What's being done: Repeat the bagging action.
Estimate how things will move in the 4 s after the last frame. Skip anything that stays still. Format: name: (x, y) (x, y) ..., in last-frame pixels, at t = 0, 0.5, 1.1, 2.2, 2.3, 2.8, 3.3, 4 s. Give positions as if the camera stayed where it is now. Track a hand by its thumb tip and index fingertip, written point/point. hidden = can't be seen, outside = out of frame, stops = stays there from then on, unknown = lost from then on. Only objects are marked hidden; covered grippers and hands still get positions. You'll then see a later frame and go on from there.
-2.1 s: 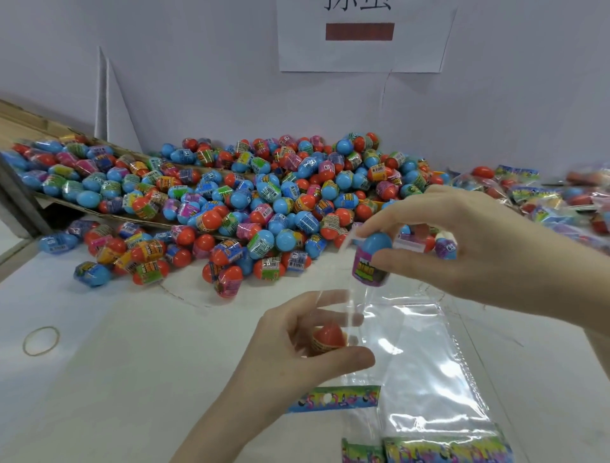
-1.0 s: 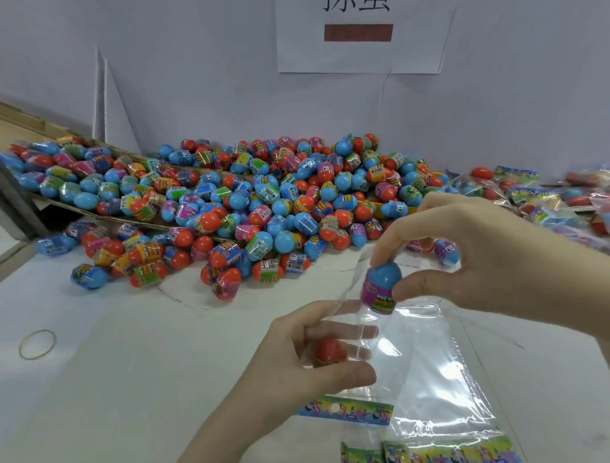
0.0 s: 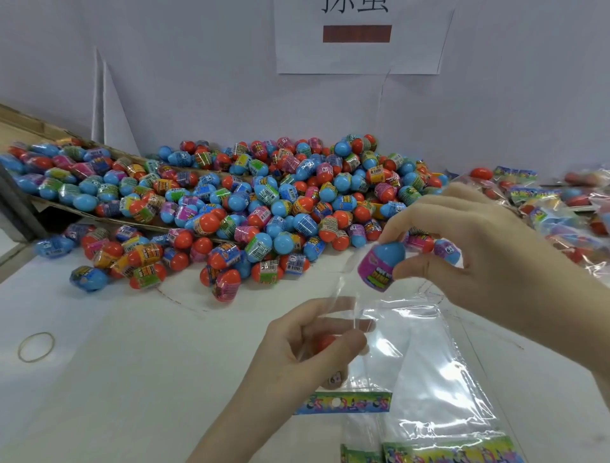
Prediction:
clear plastic bag with colorful header: (357, 329) (359, 332) (365, 339) (360, 346) (364, 347) (353, 348) (350, 351) (333, 349)
red egg with tan label: (330, 363) (332, 368) (341, 371) (342, 378) (347, 380) (334, 372) (330, 378) (313, 367)
blue egg with purple label: (381, 265) (384, 267) (405, 242) (373, 273) (368, 278) (374, 317) (363, 357) (344, 349)
left hand: (367, 344)/(363, 302) (366, 324)/(375, 306) (359, 309)/(367, 311) (340, 296)/(378, 304) (330, 285)/(375, 304) (328, 285)/(369, 290) (330, 282)/(367, 292) (365, 385)/(356, 329)
right hand: (389, 277)/(378, 249) (394, 272)/(391, 256) (444, 235)/(407, 231) (380, 292)/(377, 259) (375, 299)/(370, 266) (364, 308)/(333, 282) (364, 373)/(344, 335) (319, 230)/(328, 208)

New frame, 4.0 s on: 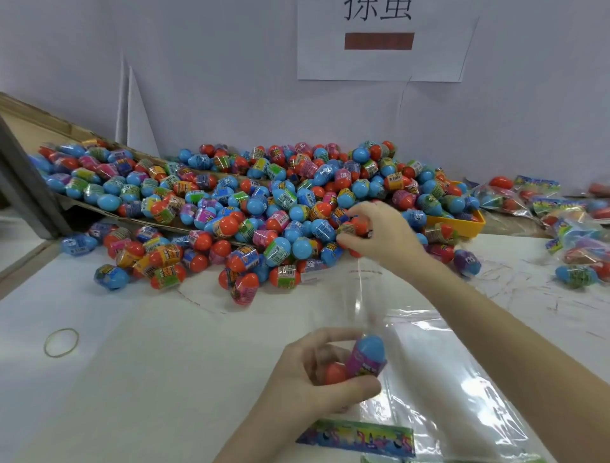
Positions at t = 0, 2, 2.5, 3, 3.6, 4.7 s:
clear plastic bag with colorful header: (355, 358) hidden hidden hidden (353, 338) (346, 339)
red egg with tan label: (334, 375) hidden hidden hidden (322, 356) (317, 354)
red egg with green label: (354, 229) hidden hidden hidden (335, 330) (331, 336)
red egg with gray-green label: (363, 248) (363, 248) (363, 248) (363, 248) (363, 248) (362, 271)

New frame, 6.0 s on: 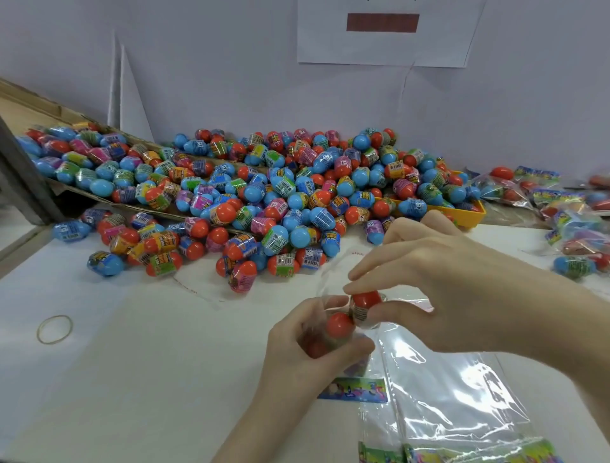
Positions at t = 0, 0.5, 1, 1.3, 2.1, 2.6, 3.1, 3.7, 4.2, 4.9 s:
clear plastic bag with colorful header: hidden (353, 342) (356, 342) (357, 343) (358, 351) (365, 358) (360, 368) (353, 379) (355, 386) (350, 391)
red egg with tan label: hidden (325, 358) (330, 364) (332, 368) (338, 369) (345, 378) (339, 385) (332, 397) (335, 410) (331, 419)
blue egg with purple label: hidden (368, 367) (367, 363) (368, 367) (374, 373) (381, 379) (375, 387) (369, 395) (373, 411) (369, 412)
red egg with green label: hidden (344, 331) (338, 325) (340, 326) (349, 335) (352, 337) (344, 342) (338, 352) (341, 364) (335, 369)
red egg with gray-green label: hidden hidden (370, 314) (372, 322) (376, 333) (375, 331) (370, 332) (363, 339) (366, 351) (359, 356)

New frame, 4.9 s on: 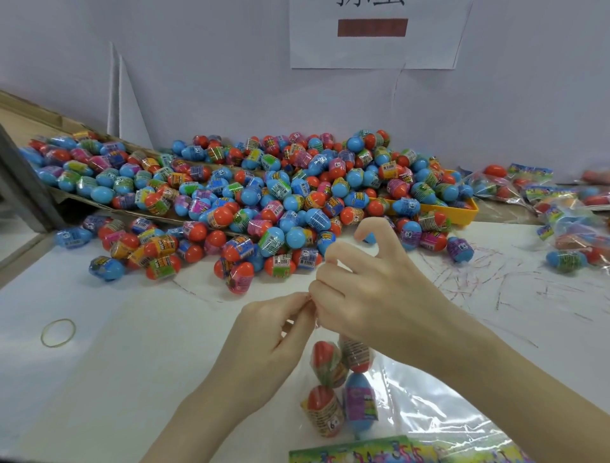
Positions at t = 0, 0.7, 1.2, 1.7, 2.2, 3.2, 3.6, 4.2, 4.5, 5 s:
clear plastic bag with colorful header: (343, 384) (342, 369) (343, 361) (340, 354) (337, 347) (350, 351) (347, 357) (341, 368) (338, 371) (341, 375)
red egg with tan label: (324, 410) (325, 394) (332, 387) (326, 378) (321, 369) (333, 367) (330, 369) (321, 380) stops
blue egg with purple label: (360, 403) (359, 385) (359, 372) (355, 364) (351, 358) (364, 363) (361, 367) (354, 378) (351, 382) (354, 384)
red egg with green label: (328, 363) (327, 353) (327, 348) (324, 340) (321, 332) (330, 329) (329, 330) (324, 339) stops
red egg with gray-green label: (356, 353) (356, 336) (350, 326) (348, 319) (346, 313) (363, 320) (363, 324) (360, 333) (355, 336) (357, 338)
left hand: (314, 303)/(322, 332) (294, 298)/(319, 295) (289, 297)/(315, 293) unknown
right hand: (320, 271)/(337, 291) (381, 223)/(382, 237) (548, 202)/(548, 178) unknown

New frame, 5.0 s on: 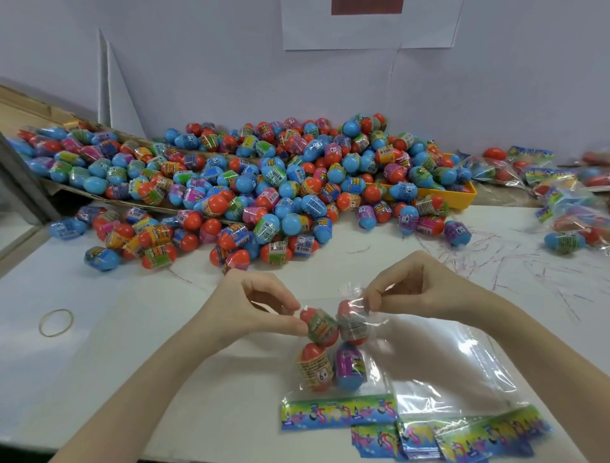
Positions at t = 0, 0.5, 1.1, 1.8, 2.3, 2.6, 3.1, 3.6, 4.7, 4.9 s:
clear plastic bag with colorful header: (336, 358) (333, 360) (329, 352) outside hidden hidden hidden hidden hidden hidden
clear plastic bag with colorful header: (443, 363) (443, 363) (443, 363) (443, 363) (462, 349) hidden hidden hidden (275, 323) (280, 317)
red egg with blue label: hidden hidden hidden hidden hidden hidden hidden hidden (348, 198) (367, 241)
left hand: (308, 335)/(302, 315) (307, 341)/(307, 316) (335, 335)/(327, 311) (252, 258)/(245, 247) (377, 323)/(365, 302) (425, 268)/(389, 257) (424, 278)/(399, 274) (421, 330)/(389, 289) (304, 295)/(292, 279) (330, 293)/(319, 277)
right hand: (374, 308)/(365, 317) (320, 356)/(311, 311) (363, 338)/(334, 293) (459, 221)/(462, 211) (404, 305)/(408, 285) (442, 259)/(431, 238) (442, 276)/(425, 209) (389, 278)/(370, 273) (331, 207)/(341, 194) (356, 282)/(342, 228)

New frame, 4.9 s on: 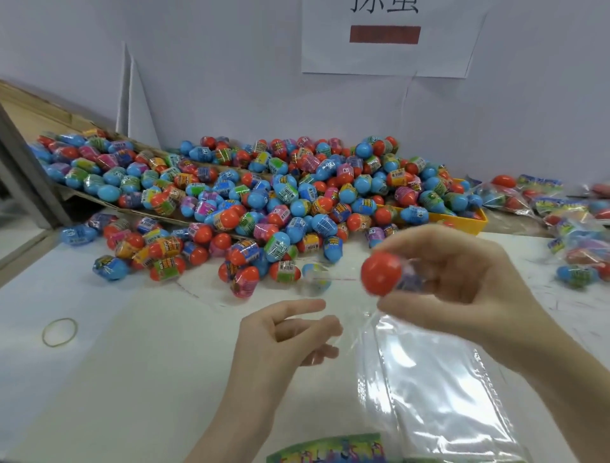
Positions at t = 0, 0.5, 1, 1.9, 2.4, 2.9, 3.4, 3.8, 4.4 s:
clear plastic bag with colorful header: (324, 368) (334, 378) (328, 381) (304, 361) (315, 356) (312, 358) (302, 357) (301, 355) (307, 355)
red egg with blue label: (391, 274) (378, 296) (333, 317) (288, 346) (307, 352) (297, 369) (285, 380) stops
blue egg with green label: (315, 278) (315, 278) (315, 278) (362, 219) (334, 288) (328, 348) (318, 371) stops
blue egg with blue label: (333, 249) (333, 249) (333, 249) (333, 249) (333, 249) (333, 249) (333, 249) (343, 246) (337, 268)
left hand: (343, 319)/(332, 301) (374, 343)/(368, 305) (370, 338)/(374, 311) (308, 311)/(305, 286) (330, 320)/(338, 286) (318, 317)/(322, 287) (303, 315)/(309, 294) (304, 318)/(309, 289) (315, 323)/(315, 286)
right hand: (379, 316)/(364, 258) (370, 323)/(348, 285) (363, 326)/(326, 298) (352, 202)/(345, 190) (322, 292)/(306, 270) (329, 338)/(314, 321) (330, 210)/(333, 217) (334, 251)/(342, 228) (339, 293)/(327, 249)

